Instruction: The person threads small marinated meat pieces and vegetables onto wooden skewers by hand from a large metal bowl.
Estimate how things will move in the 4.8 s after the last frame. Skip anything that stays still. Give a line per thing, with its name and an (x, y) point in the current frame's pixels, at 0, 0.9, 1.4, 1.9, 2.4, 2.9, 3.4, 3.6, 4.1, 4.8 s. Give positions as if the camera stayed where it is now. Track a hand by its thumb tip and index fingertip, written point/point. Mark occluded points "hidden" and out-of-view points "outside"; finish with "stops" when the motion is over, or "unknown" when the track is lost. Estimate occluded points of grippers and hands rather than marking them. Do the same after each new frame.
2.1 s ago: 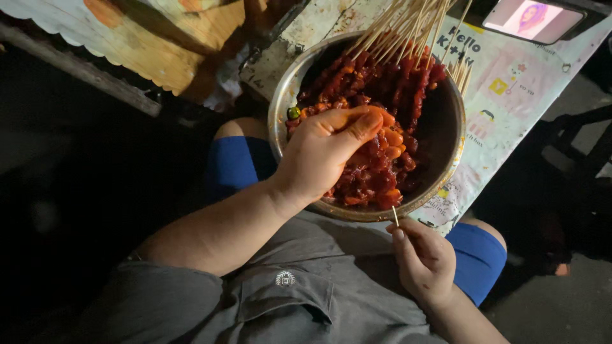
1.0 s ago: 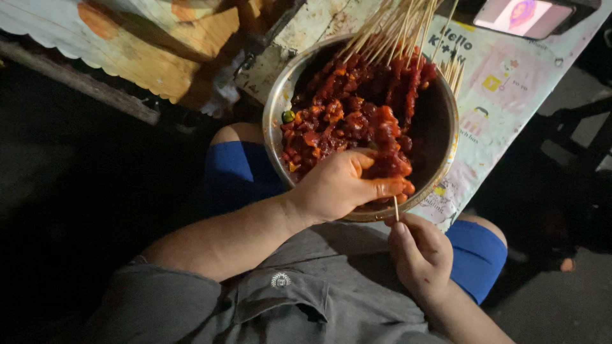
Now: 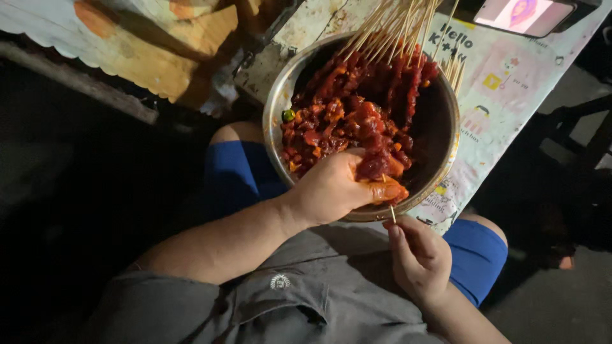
wooden skewer loaded with marinated meat: (379, 161) (384, 166) (390, 162) (307, 55) hidden hidden hidden hidden hidden hidden
left hand: (394, 182)/(401, 170) (374, 137)/(383, 127) (362, 131)/(363, 92) (310, 71)/(296, 72) (322, 74)/(316, 51) (337, 150)/(341, 135) (336, 146)/(339, 136) (335, 146)/(337, 137) (332, 142)/(335, 128) (389, 172)/(372, 159)
right hand: (395, 229)/(391, 224) (397, 232)/(392, 228) (403, 232)/(395, 229) (453, 243)/(397, 222) (488, 243)/(448, 222) (452, 116)/(458, 122) (444, 120)/(445, 122) (448, 114)/(450, 118) (514, 153)/(506, 148) (543, 150)/(531, 155)

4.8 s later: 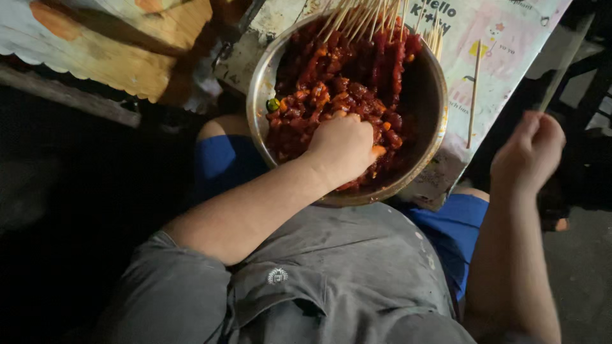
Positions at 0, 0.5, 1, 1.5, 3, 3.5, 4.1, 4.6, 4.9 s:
thin wooden skewer: (562, 69) (517, 73) (481, 77) (476, 229) (362, 163) (366, 162) (365, 163) (378, 166) (388, 163)
red marinated meat piece: hidden hidden (344, 134) (337, 131) (343, 122) (352, 127) (358, 137) (370, 140) (374, 131)
left hand: (381, 154)/(363, 144) (381, 144)/(377, 134) (345, 133)/(359, 124) (344, 132)/(350, 129) (350, 122)/(357, 128) (340, 113)/(360, 127) (355, 131)/(364, 136) (367, 154)/(376, 147) (351, 130)/(360, 120)
right hand: (532, 113)/(520, 120) (449, 102)/(452, 109) (477, 114)/(473, 115) (492, 199)/(476, 186) (386, 211)/(381, 205) (389, 209)/(383, 201) (387, 212)/(385, 204) (392, 211)/(389, 206) (398, 211)/(393, 203)

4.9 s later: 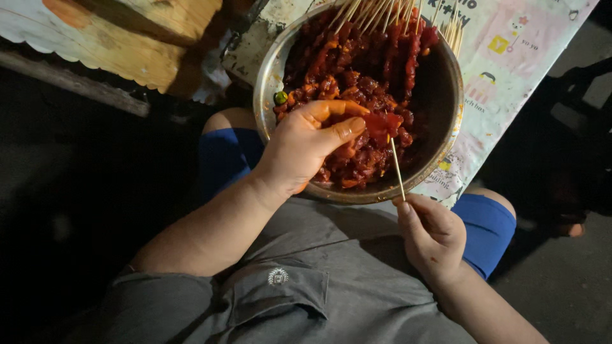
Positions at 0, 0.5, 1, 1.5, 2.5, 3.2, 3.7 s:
thin wooden skewer: (396, 161) (381, 158) (382, 160) (381, 160) (385, 164) (390, 146) (407, 140)
red marinated meat piece: (382, 125) (374, 128) (377, 131) (376, 137) (388, 150) (394, 164) (407, 160)
left hand: (358, 123)/(369, 113) (357, 104)/(372, 97) (361, 117)/(375, 106) (364, 115)/(380, 110) (375, 134)/(393, 133) (388, 150)/(397, 147) (362, 136)/(358, 131)

